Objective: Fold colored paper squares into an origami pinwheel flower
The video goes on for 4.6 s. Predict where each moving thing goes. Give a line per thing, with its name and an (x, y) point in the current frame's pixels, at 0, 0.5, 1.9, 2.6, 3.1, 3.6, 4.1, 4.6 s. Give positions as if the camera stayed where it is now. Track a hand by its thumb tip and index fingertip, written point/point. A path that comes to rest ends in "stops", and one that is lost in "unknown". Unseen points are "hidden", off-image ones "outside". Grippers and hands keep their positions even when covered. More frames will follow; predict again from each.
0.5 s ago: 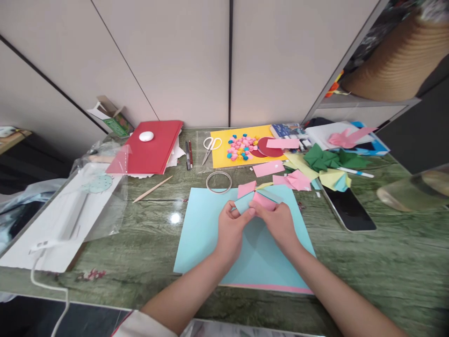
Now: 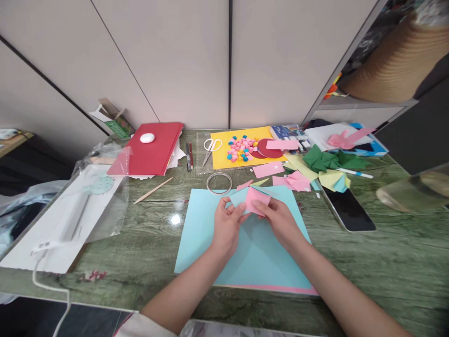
pink, blue and yellow origami flower: (253, 198) (250, 199) (244, 201) (246, 198) (263, 191) (264, 198) stops
thin roll of tape: (219, 183) (219, 183) (219, 183) (219, 183) (219, 183) (223, 181) (257, 199) (245, 189)
left hand: (246, 204)/(233, 201) (245, 203)/(232, 201) (242, 202)/(229, 198) (245, 205)/(233, 201) (231, 194)/(231, 191) (228, 194)/(230, 194) (256, 211)/(259, 202) (251, 210)/(256, 201)
right hand: (255, 202)/(250, 200) (247, 209)/(252, 216) (246, 208)/(249, 215) (250, 207)/(249, 208) (267, 194)/(267, 200) (281, 193)/(285, 196) (265, 208)/(258, 190) (263, 208)/(257, 202)

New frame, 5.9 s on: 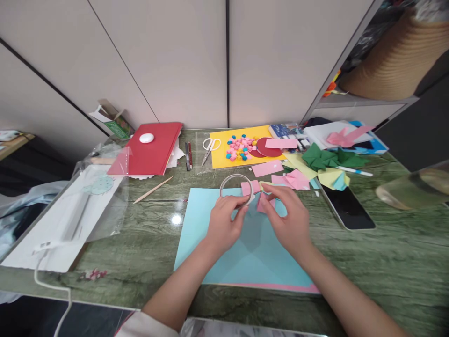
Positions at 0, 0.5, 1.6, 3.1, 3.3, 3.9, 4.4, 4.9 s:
pink, blue and yellow origami flower: (258, 196) (258, 196) (258, 196) (253, 202) (254, 200) (241, 194) stops
thin roll of tape: (236, 191) (236, 195) (207, 182) stops
left hand: (246, 208)/(250, 201) (248, 210)/(250, 204) (215, 187)/(217, 184) (248, 205)/(248, 205) (250, 206)/(249, 204) (239, 195)/(241, 197) (245, 200)/(244, 199) (246, 202)/(244, 197)
right hand: (264, 201)/(260, 189) (258, 206)/(256, 205) (279, 195)/(273, 175) (264, 207)/(268, 189) (267, 207)/(265, 192) (259, 228)/(250, 225) (254, 203)/(257, 212) (253, 202)/(256, 212)

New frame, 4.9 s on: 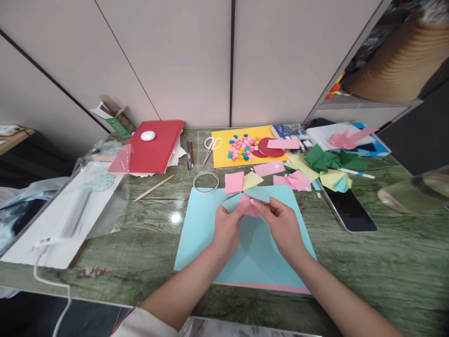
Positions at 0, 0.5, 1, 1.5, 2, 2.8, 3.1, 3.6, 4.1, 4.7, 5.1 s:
pink, blue and yellow origami flower: (245, 193) (246, 191) (247, 193) (243, 193) (236, 190) (249, 196) (246, 198) (230, 192) (237, 194) stops
left hand: (248, 202)/(246, 197) (251, 203)/(246, 198) (249, 208)/(246, 205) (246, 208)/(240, 208) (240, 204)/(231, 205) (249, 203)/(244, 197) (243, 199)/(240, 194) (230, 190)/(228, 190) (237, 195)/(234, 194) (237, 197)/(235, 195) (240, 199)/(236, 198)
right hand: (255, 203)/(258, 212) (256, 202)/(253, 204) (257, 203)/(259, 213) (254, 204)/(253, 214) (258, 213)/(245, 205) (253, 205)/(252, 197) (257, 205)/(253, 205) (257, 205)/(253, 205) (252, 216)/(247, 203) (255, 210)/(253, 197) (254, 209)/(256, 197)

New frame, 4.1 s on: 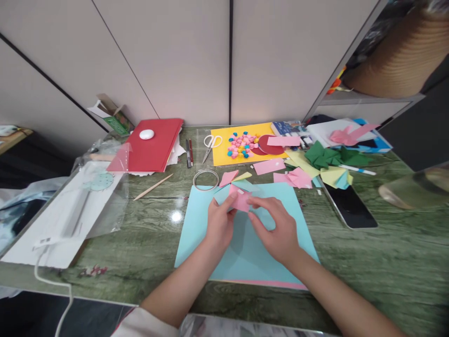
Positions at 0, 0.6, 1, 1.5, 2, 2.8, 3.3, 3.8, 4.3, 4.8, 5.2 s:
pink, blue and yellow origami flower: (237, 192) (238, 192) (239, 192) (243, 191) (244, 194) (244, 192) (246, 198) (245, 197) (243, 191) stops
left hand: (237, 193)/(234, 192) (237, 194)/(235, 193) (240, 197)/(236, 196) (249, 203)/(242, 194) (247, 203)/(240, 200) (250, 204)/(245, 205) unknown
right hand: (252, 214)/(247, 200) (255, 208)/(253, 195) (255, 207)/(256, 194) (255, 202)/(269, 186) (254, 204)/(257, 194) (259, 202)/(261, 189) (258, 201)/(257, 193) (259, 201)/(262, 196) (257, 202)/(263, 189) (260, 203)/(260, 196) (258, 203)/(258, 194)

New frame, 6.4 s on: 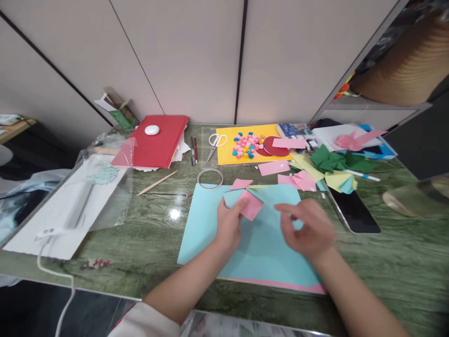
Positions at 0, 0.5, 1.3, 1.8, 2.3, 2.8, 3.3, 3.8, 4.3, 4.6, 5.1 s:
pink, blue and yellow origami flower: (246, 197) (248, 196) (248, 197) (248, 198) (248, 199) (244, 195) (248, 197) (248, 202) (251, 205) (253, 197) (255, 200)
left hand: (247, 198)/(242, 192) (248, 198)/(242, 194) (247, 198)/(243, 191) (248, 197)/(246, 189) (249, 197)/(247, 186) (253, 201)/(247, 184) (255, 206)/(248, 189) (257, 212)/(252, 191) (256, 216)/(253, 193) (260, 210)/(251, 188) (264, 213)/(258, 192)
right hand: (284, 208)/(277, 203) (264, 213)/(256, 198) (269, 205)/(256, 199) (267, 206)/(253, 198) (269, 205)/(253, 197) (268, 204)/(250, 197) (272, 205)/(252, 200) (277, 208)/(256, 210) (275, 208)/(255, 206) (267, 205)/(268, 185) (262, 203)/(262, 185)

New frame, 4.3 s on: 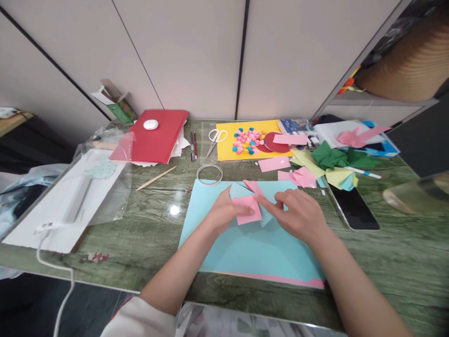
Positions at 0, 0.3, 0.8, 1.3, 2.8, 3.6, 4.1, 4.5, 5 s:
pink, blue and yellow origami flower: (250, 201) (253, 193) (256, 196) (259, 194) (251, 194) (250, 191) (249, 191) (247, 191) (255, 189)
left hand: (256, 212)/(253, 190) (260, 206)/(251, 184) (264, 209)/(259, 188) (263, 209)/(259, 189) (250, 192)/(247, 196) (249, 194)/(247, 202) (248, 192)/(245, 200) (243, 187)/(244, 190) (257, 195)/(256, 198)
right hand: (275, 204)/(255, 202) (267, 201)/(269, 181) (262, 200)/(262, 182) (263, 197)/(267, 183) (272, 199)/(268, 195) (259, 207)/(253, 208) (258, 206)/(252, 204) (251, 220)/(246, 209) (259, 198)/(279, 187)

